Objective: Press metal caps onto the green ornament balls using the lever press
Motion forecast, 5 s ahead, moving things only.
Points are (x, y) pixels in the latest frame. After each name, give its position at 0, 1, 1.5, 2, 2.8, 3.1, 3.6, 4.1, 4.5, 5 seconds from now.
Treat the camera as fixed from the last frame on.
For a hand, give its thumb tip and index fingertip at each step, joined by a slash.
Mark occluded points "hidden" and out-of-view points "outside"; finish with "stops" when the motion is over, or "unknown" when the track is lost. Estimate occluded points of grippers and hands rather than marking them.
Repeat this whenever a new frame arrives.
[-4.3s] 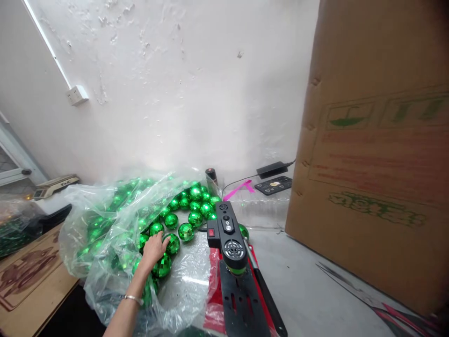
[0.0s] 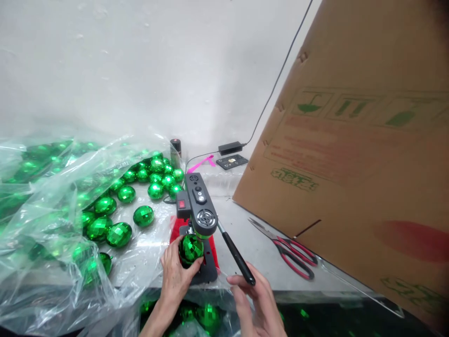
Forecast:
green faceted ornament ball: (192, 249) (191, 249) (196, 250) (194, 250) (187, 253) (194, 253) (195, 254) (200, 253) stops
black-handled press lever: (236, 255) (236, 255) (236, 255) (236, 255) (239, 255) (240, 255) (240, 256) (240, 257) (237, 266) (240, 269)
left hand: (194, 255)/(184, 237) (194, 254)/(183, 236) (199, 257)/(186, 236) (198, 257)/(184, 236) (191, 259)/(177, 241) (197, 262)/(183, 240) (199, 263)/(186, 241) (207, 264)/(193, 239) stops

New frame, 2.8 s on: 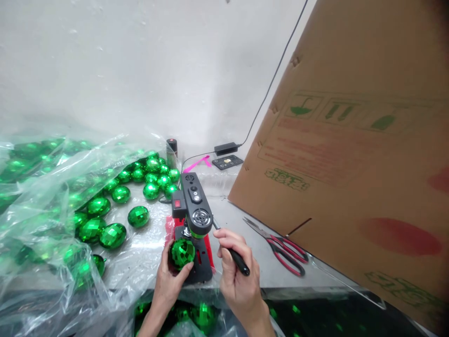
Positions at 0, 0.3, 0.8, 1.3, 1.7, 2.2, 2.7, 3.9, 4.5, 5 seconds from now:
green faceted ornament ball: (182, 253) (189, 253) (191, 253) (196, 253) (197, 254) (196, 255) (196, 255) (198, 254) (195, 254) hidden
black-handled press lever: (234, 253) (235, 253) (235, 254) (235, 256) (232, 264) (234, 267) (233, 267) (224, 268) (234, 251) (230, 256)
left hand: (187, 258)/(172, 241) (193, 262)/(179, 240) (194, 263)/(181, 241) (202, 263)/(188, 239) (203, 264)/(189, 240) (202, 263)/(190, 241) (202, 263)/(189, 241) (202, 262)/(190, 239) (200, 267)/(185, 240) unknown
right hand: (226, 250)/(216, 245) (226, 250)/(215, 245) (226, 250)/(216, 245) (226, 253)/(218, 254) (229, 254)/(219, 271) (230, 261)/(218, 273) (229, 259)/(217, 275) (226, 263)/(215, 280) (231, 239)/(221, 264) (229, 244)/(221, 270)

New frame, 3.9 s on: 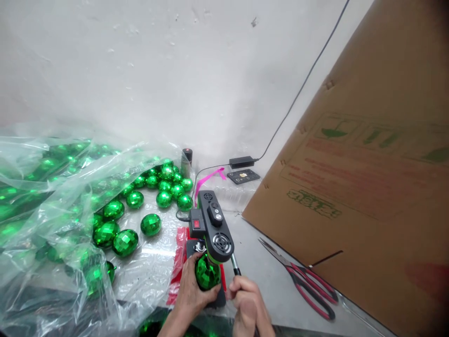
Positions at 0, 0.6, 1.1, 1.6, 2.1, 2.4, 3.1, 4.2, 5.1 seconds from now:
green faceted ornament ball: (151, 225) (151, 225) (151, 225) (164, 229) (175, 233) (172, 238) (200, 265) (207, 271) (208, 272)
black-handled press lever: (244, 298) (260, 282) (254, 286) (256, 289) (256, 291) (260, 285) (260, 285) (255, 294) (254, 294)
right hand: (247, 292)/(233, 309) (257, 268)/(245, 294) (254, 272)/(243, 300) (251, 274)/(241, 301) (252, 275)/(242, 301) (254, 267)/(245, 297) (256, 264)/(246, 293) (255, 281)/(242, 307) (259, 279)/(242, 308)

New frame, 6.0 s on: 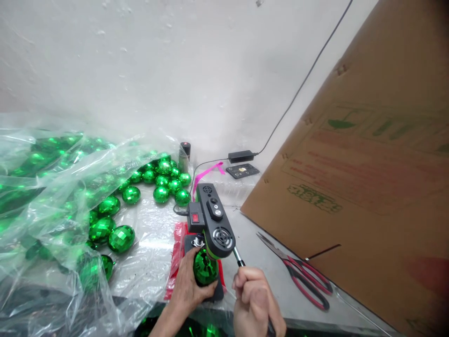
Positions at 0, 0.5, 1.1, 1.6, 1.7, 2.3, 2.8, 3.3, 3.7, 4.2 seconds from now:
green faceted ornament ball: (121, 239) (121, 239) (121, 239) (121, 239) (121, 239) (122, 238) (153, 239) (191, 262) (201, 266) (204, 266)
black-handled press lever: (253, 296) (252, 294) (244, 297) (256, 288) (259, 283) (252, 289) (259, 285) stops
left hand: (208, 279)/(198, 249) (209, 278)/(199, 248) (209, 276)/(199, 248) (209, 276)/(197, 246) (207, 279)/(195, 247) (130, 247)/(133, 230) (149, 235)/(152, 228) (194, 268)/(183, 245) (202, 275)/(192, 246) (206, 277)/(196, 247)
right hand: (259, 282)/(240, 308) (259, 283)/(238, 306) (251, 288)/(233, 308) (256, 275)/(242, 304) (259, 263)/(247, 298) (249, 269)/(244, 303) (254, 263)/(247, 299) (258, 262)/(247, 296) (256, 265)/(245, 294) (257, 266)/(247, 299)

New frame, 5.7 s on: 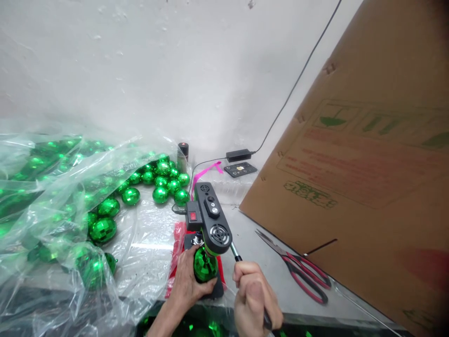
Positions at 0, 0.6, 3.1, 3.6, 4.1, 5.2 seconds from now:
green faceted ornament ball: (161, 196) (161, 196) (161, 196) (161, 197) (175, 244) (203, 267)
black-handled press lever: (251, 287) (251, 288) hidden hidden (257, 275) (259, 278)
left hand: (208, 276)/(199, 247) (207, 276)/(198, 247) (166, 206)/(161, 200) (164, 188)/(163, 191) (170, 237)/(170, 235) (205, 277)/(193, 249)

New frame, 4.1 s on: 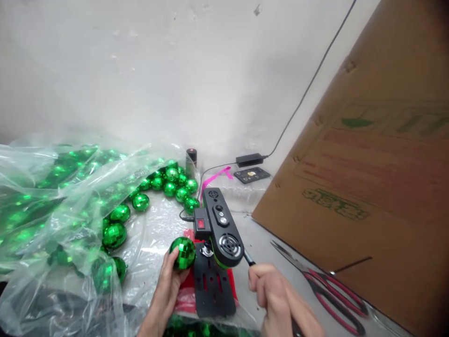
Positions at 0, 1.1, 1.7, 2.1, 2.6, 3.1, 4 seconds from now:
green faceted ornament ball: (183, 253) (213, 279) (216, 278) stops
black-handled press lever: (272, 299) (275, 303) (266, 309) (265, 310) (266, 310) (266, 312) hidden
left hand: (178, 246)/(178, 243) (216, 291)/(202, 260) (220, 290)/(206, 258) stops
right hand: (267, 270)/(256, 308) (270, 278)/(256, 314) (268, 290)/(258, 329) (269, 297)/(253, 330) (265, 297)/(251, 327) (268, 302)/(254, 329) unknown

